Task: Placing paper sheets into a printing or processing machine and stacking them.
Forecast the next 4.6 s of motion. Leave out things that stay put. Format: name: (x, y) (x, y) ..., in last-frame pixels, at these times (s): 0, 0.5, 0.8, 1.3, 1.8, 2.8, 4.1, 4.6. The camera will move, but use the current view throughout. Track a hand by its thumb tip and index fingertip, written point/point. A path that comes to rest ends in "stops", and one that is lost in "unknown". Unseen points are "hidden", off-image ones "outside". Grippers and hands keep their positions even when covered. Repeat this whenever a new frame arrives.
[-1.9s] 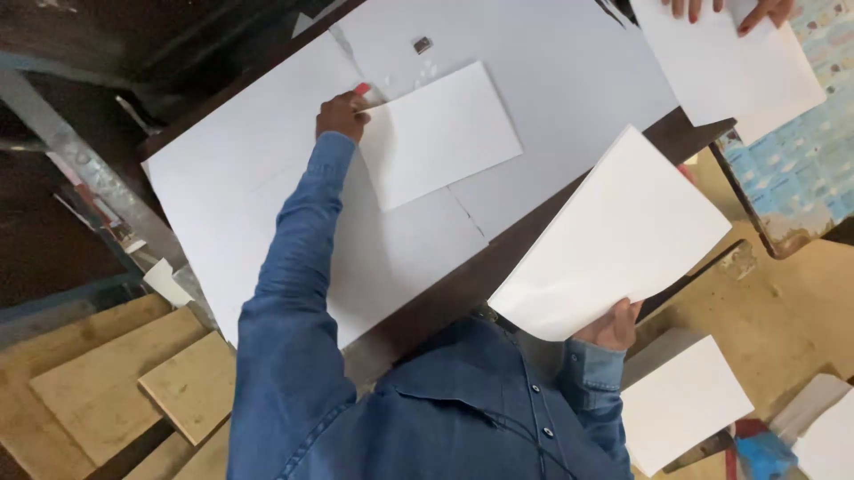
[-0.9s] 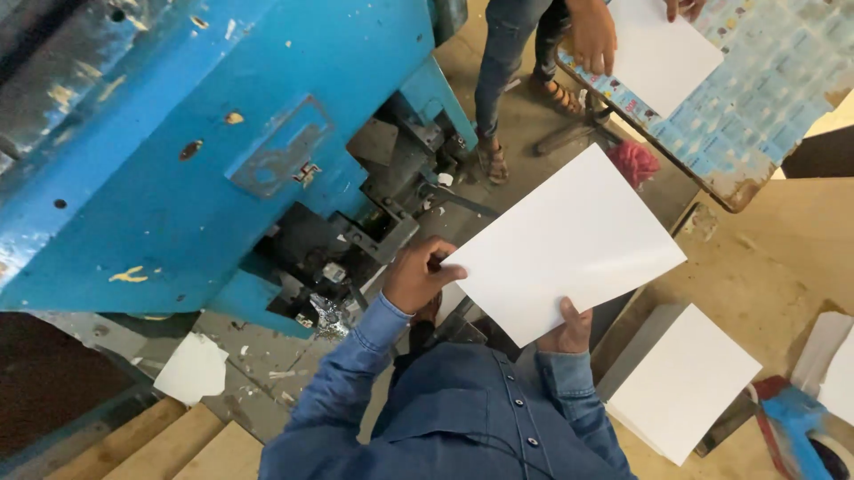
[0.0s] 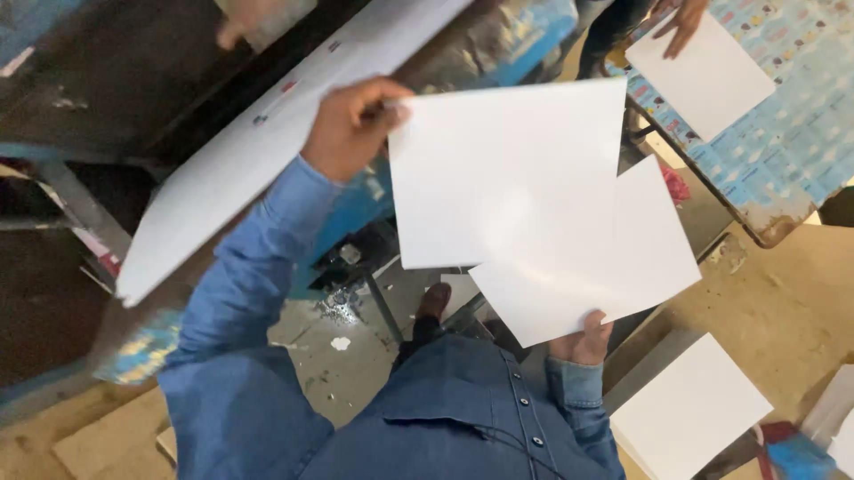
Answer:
bundle of white paper sheets: (600, 267) (614, 262) (606, 265) (585, 268) (576, 266) (610, 259) (560, 256) (588, 266)
white paper sheet: (504, 176) (396, 170) (707, 66) stops
left hand: (404, 115)/(407, 104) (322, 165)/(317, 165) (269, 135)/(258, 123) (493, 266)/(491, 229) (478, 244)/(475, 234) (322, 161)/(314, 157) (467, 230)/(469, 222) (347, 63)/(348, 50)
right hand: (596, 316)/(592, 282) (614, 321)/(620, 288) (614, 326)/(618, 294) (591, 322)/(597, 294) (589, 320)/(590, 293) (613, 319)/(618, 286) (578, 312)/(578, 289) (594, 314)/(594, 283)

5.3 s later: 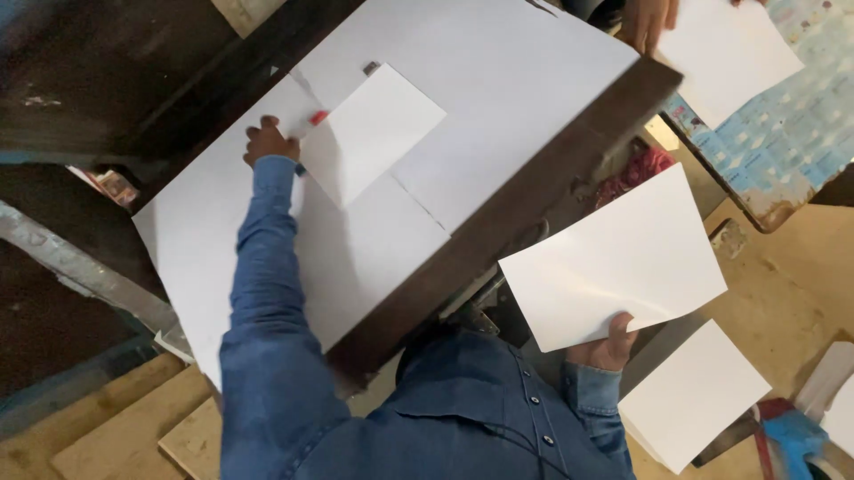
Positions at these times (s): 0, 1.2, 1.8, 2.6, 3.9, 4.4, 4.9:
bundle of white paper sheets: (617, 261) (618, 274) (620, 260) (610, 259) (612, 227) (633, 216) (630, 226)
white paper sheet: hidden hidden (477, 159) hidden hidden (705, 27) (705, 27)
white paper sheet: hidden hidden hidden hidden (402, 50) (388, 125) hidden
left hand: (296, 134)/(280, 118) (563, 292)/(574, 219) (387, 136)/(389, 125) (369, 92)/(369, 66) (308, 31)/(308, 23) (311, 127)/(294, 119) outside
right hand: (624, 320)/(626, 286) (615, 328)/(626, 303) (611, 315)/(615, 284) (616, 317)/(625, 281) (614, 285)/(619, 250) (630, 267)/(638, 231) (628, 274)/(635, 232)

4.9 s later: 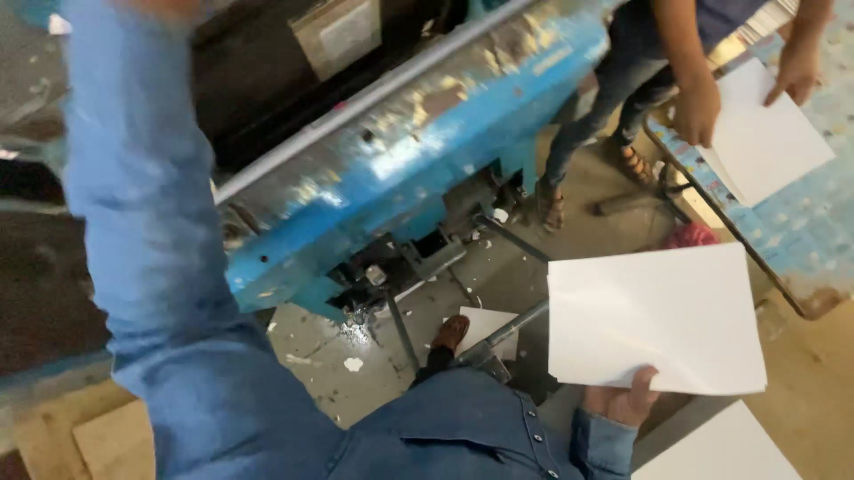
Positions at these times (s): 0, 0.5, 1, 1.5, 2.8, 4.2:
bundle of white paper sheets: (654, 320) (632, 325) (615, 308) (637, 306) (607, 323) (679, 336)
white paper sheet: hidden hidden (594, 290) (447, 171) hidden (762, 131)
left hand: (311, 14)/outside (527, 304)/(513, 290) (500, 252)/(505, 239) (371, 163)/(367, 155) (502, 292)/(504, 278) (328, 171)/(326, 163)
right hand: (648, 372)/(659, 326) (618, 381)/(634, 359) (627, 373)/(628, 341) (640, 371)/(646, 333) (620, 381)/(627, 340) (680, 400)/(683, 360)

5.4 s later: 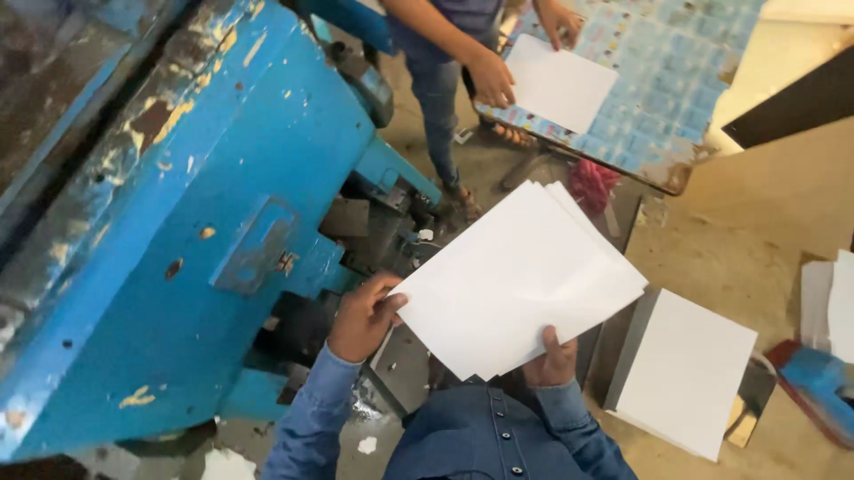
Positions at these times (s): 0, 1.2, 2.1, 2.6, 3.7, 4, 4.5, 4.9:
bundle of white paper sheets: (520, 280) (558, 291) (516, 295) (529, 275) (529, 271) (528, 273) (524, 279) (512, 276)
white paper sheet: hidden hidden (491, 301) (377, 187) hidden hidden hidden hidden
left hand: (409, 300)/(407, 290) (227, 266)/(203, 260) (410, 329)/(402, 315) (260, 227)/(266, 212) (173, 163)/(165, 163) (436, 327)/(422, 291) (413, 297)/(417, 292) (348, 253)/(352, 246)
right hand: (547, 330)/(547, 303) (583, 336)/(585, 306) (530, 337)/(529, 313) (551, 322)/(541, 286) (555, 317)/(547, 278) (547, 322)/(545, 291) (553, 325)/(546, 291) (533, 321)/(526, 284)

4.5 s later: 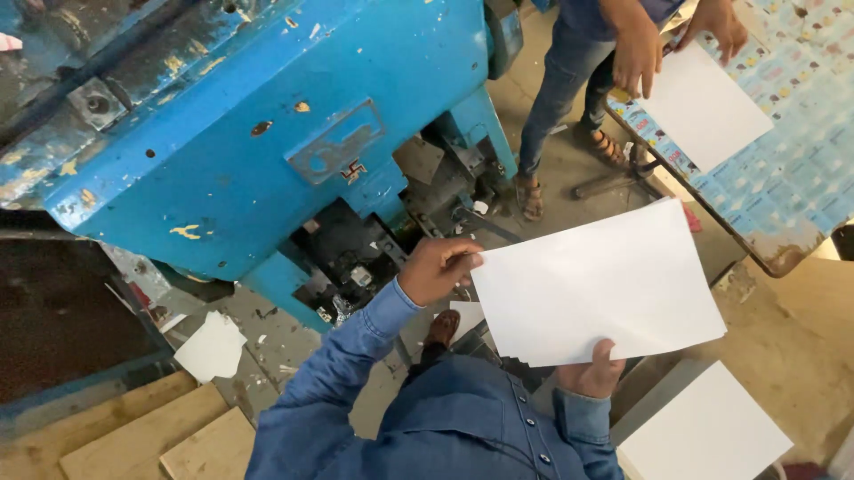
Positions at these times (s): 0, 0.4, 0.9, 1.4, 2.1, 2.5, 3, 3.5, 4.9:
bundle of white paper sheets: (598, 287) (585, 279) (622, 281) (621, 292) (589, 296) (626, 299) (607, 283) (602, 286) (615, 295)
white paper sheet: hidden (560, 252) (411, 182) (697, 112) stops
white paper sheet: hidden hidden hidden hidden hidden (508, 241) (415, 162) (696, 112) (696, 112)
left hand: (479, 261)/(483, 258) (443, 193)/(448, 188) (342, 186)/(337, 180) (307, 104)/(296, 79) (475, 275)/(475, 272) (422, 205)/(423, 201) (342, 164)/(334, 155) (332, 165)/(320, 148) (388, 171)/(389, 163)
right hand: (607, 343)/(609, 307) (591, 331)/(595, 292) (624, 332)/(632, 301) (623, 347)/(637, 313) (599, 352)/(599, 325) (604, 343)/(602, 313) (613, 339)/(614, 304) (610, 341)/(615, 312) (584, 340)/(588, 320)

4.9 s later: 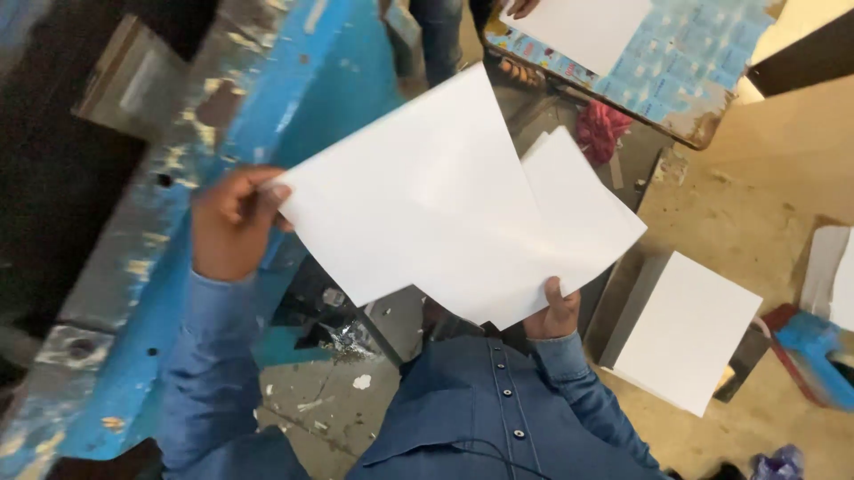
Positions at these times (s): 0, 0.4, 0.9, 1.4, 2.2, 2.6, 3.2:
bundle of white paper sheets: (567, 227) (544, 226) (524, 229) (523, 227) (462, 229) (487, 177) (497, 221)
white paper sheet: (407, 193) (332, 148) (287, 169) stops
white paper sheet: hidden hidden hidden hidden (472, 238) (346, 143) (290, 168)
left hand: (285, 187)/(285, 177) (262, 182)/(256, 178) (231, 188)/(214, 177) (413, 272)/(402, 255) (374, 252)/(375, 232) (250, 171)/(251, 165) (234, 182)/(209, 171)
right hand: (552, 280)/(550, 259) (566, 279)/(563, 244) (552, 275)/(550, 249) (536, 276)/(532, 254) (511, 261)/(518, 235) (515, 223)/(519, 194) (529, 246)/(533, 221)

